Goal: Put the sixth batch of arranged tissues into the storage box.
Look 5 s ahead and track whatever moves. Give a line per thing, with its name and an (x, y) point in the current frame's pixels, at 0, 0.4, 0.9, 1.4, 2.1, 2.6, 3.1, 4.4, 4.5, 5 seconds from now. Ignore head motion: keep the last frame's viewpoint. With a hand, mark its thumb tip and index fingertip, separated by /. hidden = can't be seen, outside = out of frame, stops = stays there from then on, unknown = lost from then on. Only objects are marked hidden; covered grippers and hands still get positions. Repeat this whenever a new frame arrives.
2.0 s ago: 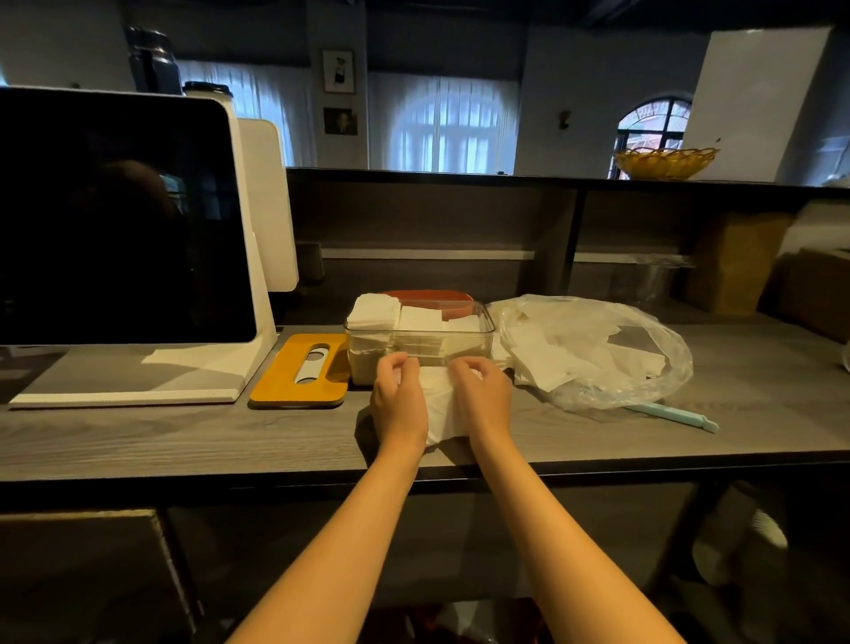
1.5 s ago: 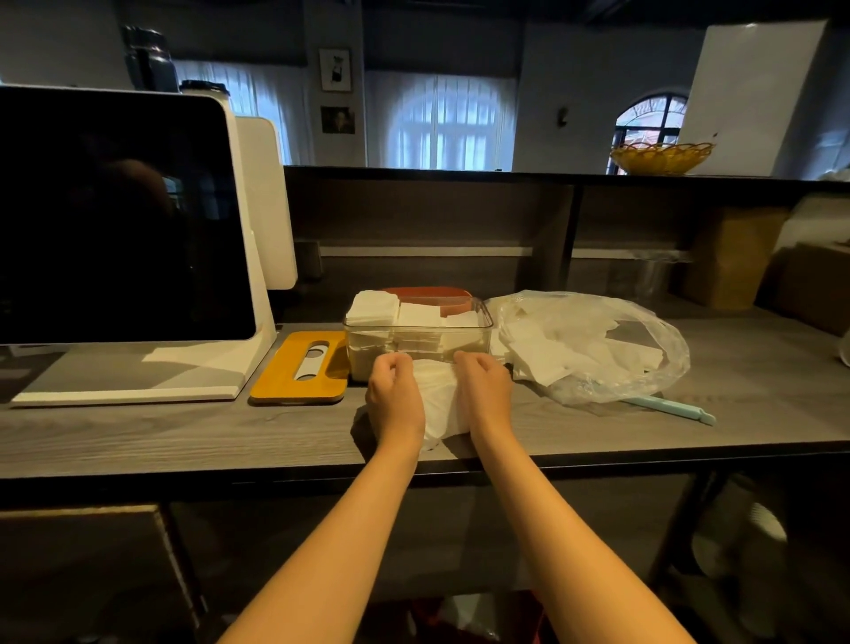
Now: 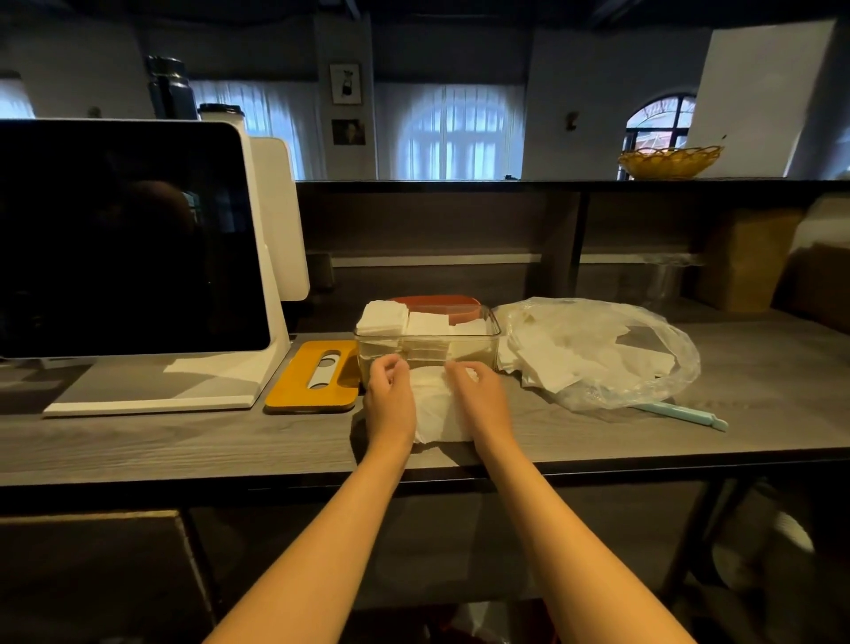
stack of white tissues: (437, 405) (434, 410) (439, 413) (430, 383) (460, 361) (444, 365) (452, 393) (465, 360) (464, 339) (467, 296)
left hand: (400, 359)/(399, 351) (396, 365)/(403, 355) (415, 362)/(429, 366) (396, 364)/(394, 359) (457, 340)/(462, 336) (438, 351)/(428, 332) (427, 359)/(429, 355) (474, 357)/(468, 325) (470, 335)/(464, 305) (461, 299)/(444, 300)
right hand: (450, 362)/(448, 365) (447, 371)/(442, 385) (450, 362)/(444, 393) (443, 368)/(439, 363) (476, 319)/(458, 327) (459, 378)/(449, 363) (468, 363)/(470, 354) (496, 301)/(487, 338) (489, 271)/(482, 311) (468, 288)/(469, 269)

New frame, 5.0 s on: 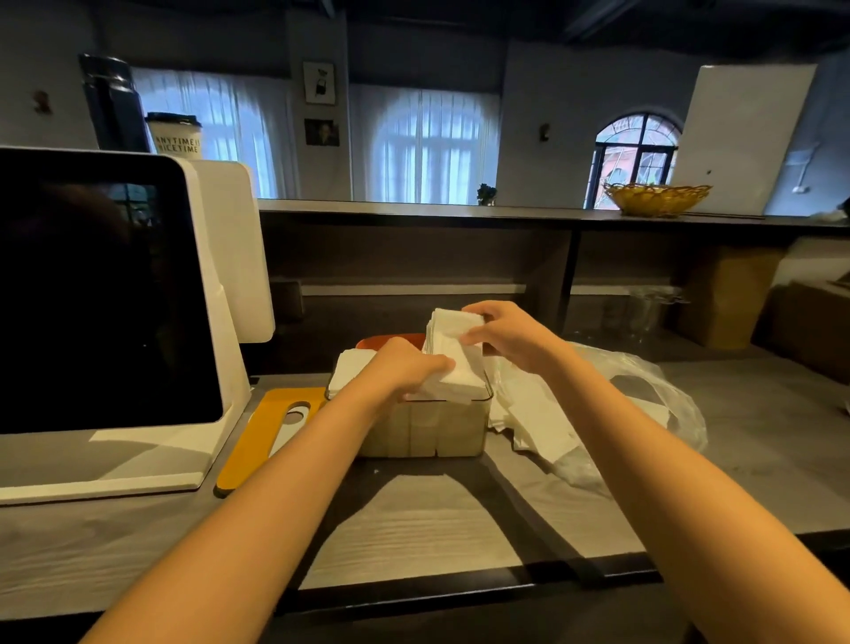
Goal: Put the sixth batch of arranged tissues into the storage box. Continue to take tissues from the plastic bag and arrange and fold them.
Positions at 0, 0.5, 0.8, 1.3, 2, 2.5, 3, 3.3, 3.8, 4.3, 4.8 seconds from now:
stack of white tissues: (457, 355) (457, 373) (459, 381) stops
bunch of white tissues: (542, 418) (542, 418) (542, 418) (542, 418) (542, 418) (542, 412) (553, 380) (537, 381) (557, 390) (566, 395) (563, 387)
left hand: (450, 359)/(430, 359) (450, 380)/(436, 383) (425, 321)/(426, 340) (416, 319)/(406, 346) (519, 397)/(530, 405) (485, 407)/(497, 410) (528, 378)/(545, 375) (546, 390)/(523, 391) (541, 397)/(537, 382) (550, 407)/(554, 392) (524, 391)/(532, 385)
right hand: (457, 342)/(457, 318) (460, 372)/(463, 351) (445, 320)/(442, 330) (440, 320)/(442, 348) (544, 401)/(540, 387) (494, 401)/(500, 395) (552, 342)/(533, 369) (561, 349)/(524, 358) (544, 359)/(541, 370) (556, 363)/(561, 379) (620, 328)/(611, 325)

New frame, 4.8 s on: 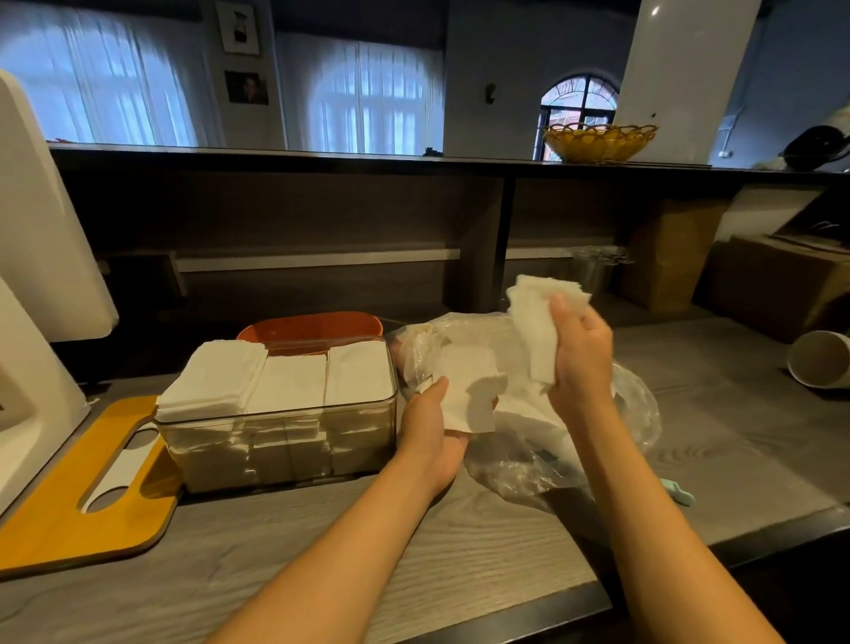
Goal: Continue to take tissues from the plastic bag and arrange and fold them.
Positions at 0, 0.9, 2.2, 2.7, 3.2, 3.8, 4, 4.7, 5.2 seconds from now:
bunch of white tissues: (478, 384) (465, 379) (505, 383) (503, 389) (468, 386) (450, 383) (447, 382) (470, 364) (470, 376)
left hand: (448, 378)/(460, 369) (431, 360)/(453, 350) (463, 381)/(471, 376) (488, 390)/(508, 383) (476, 375)/(470, 362) (444, 379)/(445, 370) (437, 377)/(438, 368) (421, 359)/(444, 355) (442, 355)/(453, 352)
right hand: (558, 295)/(548, 292) (482, 348)/(484, 347) (531, 330)/(526, 320) (515, 337)/(503, 327) (480, 350)/(473, 354) (509, 397)/(528, 371) (493, 418)/(524, 383) (506, 300)/(500, 317) (505, 312)/(463, 339)

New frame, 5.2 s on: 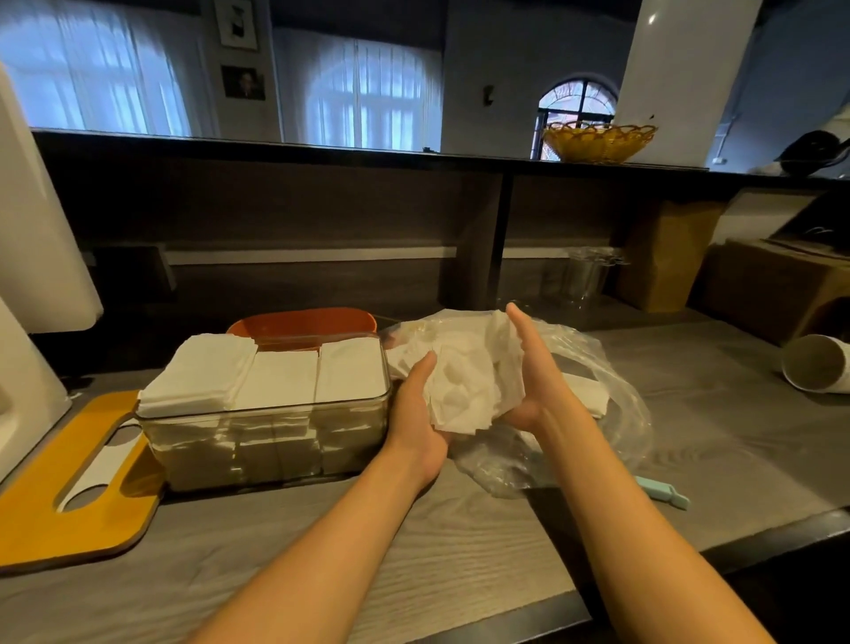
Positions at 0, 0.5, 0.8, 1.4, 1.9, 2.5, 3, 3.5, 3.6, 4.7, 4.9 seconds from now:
bunch of white tissues: (465, 374) (462, 372) (472, 376) (487, 379) (474, 370) (464, 373) (460, 386) stops
left hand: (437, 353)/(448, 350) (478, 381)/(470, 362) (476, 393)/(480, 374) (485, 402)/(483, 380) (421, 354)/(461, 355) (419, 359)/(452, 356) (447, 378)/(450, 371) (457, 366)/(456, 363) (465, 378)/(450, 365) (441, 348)/(447, 355) (468, 374)/(445, 366)
right hand: (502, 309)/(458, 337) (455, 354)/(459, 345) (486, 331)/(485, 336) (503, 325)/(505, 329) (500, 315)/(500, 317) (491, 323)/(496, 312) (520, 305)/(507, 320) (468, 347)/(469, 344) (466, 362)/(464, 345) (479, 346)/(473, 344) (470, 344)/(470, 354)

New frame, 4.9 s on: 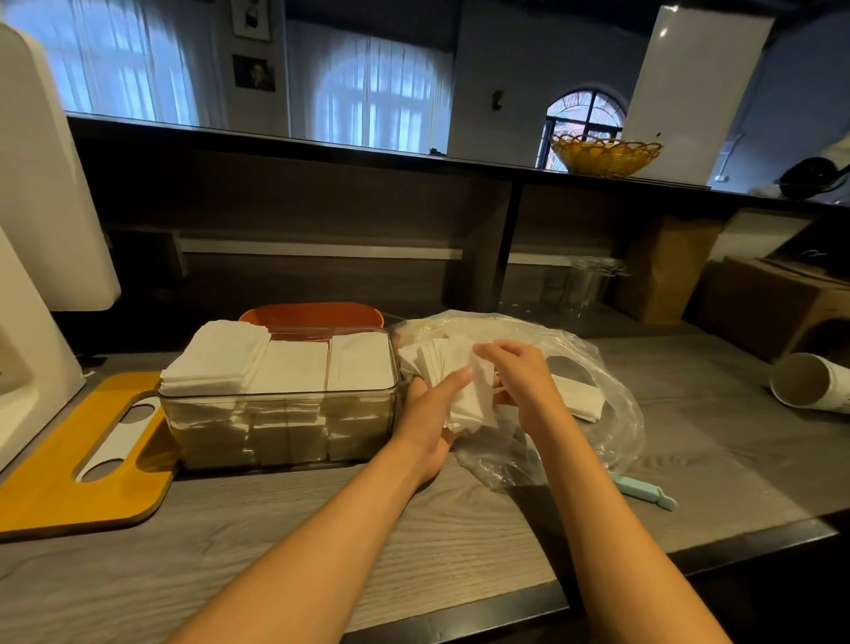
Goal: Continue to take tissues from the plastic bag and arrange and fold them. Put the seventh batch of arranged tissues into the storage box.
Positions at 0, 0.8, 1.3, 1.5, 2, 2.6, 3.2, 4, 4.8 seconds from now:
bunch of white tissues: (458, 382) (486, 394) (383, 473) (338, 479) (330, 488) (326, 495) (325, 499) (310, 508) (305, 480)
left hand: (472, 372)/(449, 363) (483, 398)/(469, 357) (358, 475)/(358, 433) (319, 480)/(312, 435) (273, 430)/(290, 431) (266, 437)/(273, 423) (260, 436)/(272, 424) (306, 518)/(309, 419) (309, 436)/(321, 436)
right hand: (474, 343)/(474, 354) (495, 358)/(497, 334) (409, 455)/(405, 437) (361, 467)/(365, 427) (365, 430)/(356, 445) (370, 433)/(352, 431) (361, 439)/(351, 434) (361, 426)/(326, 464) (338, 419)/(299, 423)

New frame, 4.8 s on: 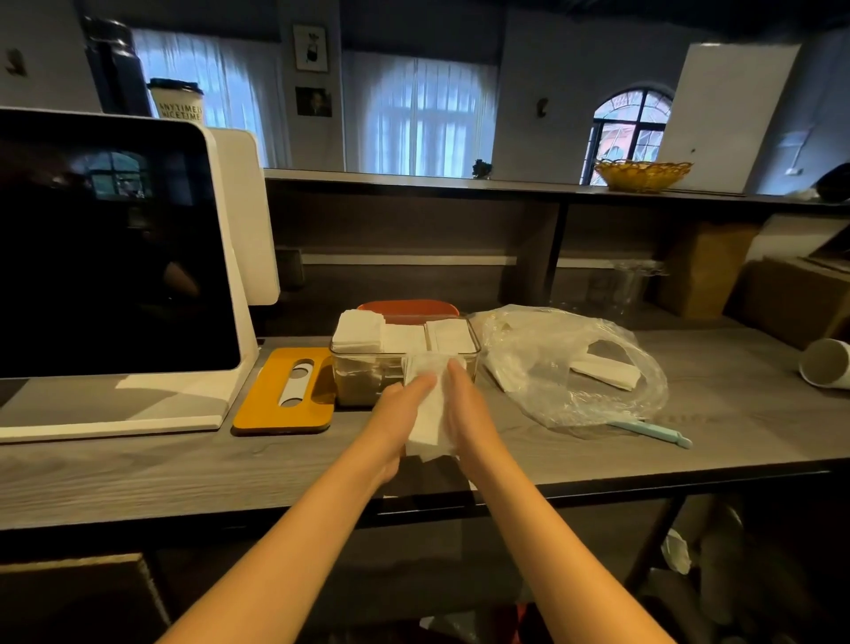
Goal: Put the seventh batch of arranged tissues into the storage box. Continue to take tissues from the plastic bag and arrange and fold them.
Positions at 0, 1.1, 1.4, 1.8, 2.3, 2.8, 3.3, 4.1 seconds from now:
bunch of white tissues: (430, 401) (392, 328) (408, 333) (406, 338) (409, 335) (400, 337) (405, 328) (410, 332)
left hand: (432, 375)/(438, 376) (379, 282)/(378, 301) (401, 296)/(404, 324) (395, 322)/(392, 326) (397, 320)/(396, 313) (364, 285)/(369, 308) (420, 319)/(422, 315) (573, 337)/(584, 347)
right hand: (449, 365)/(426, 366) (406, 315)/(418, 315) (413, 311)/(412, 312) (407, 318)/(411, 329) (424, 306)/(416, 339) (388, 292)/(379, 324) (468, 273)/(439, 303) (595, 325)/(575, 351)

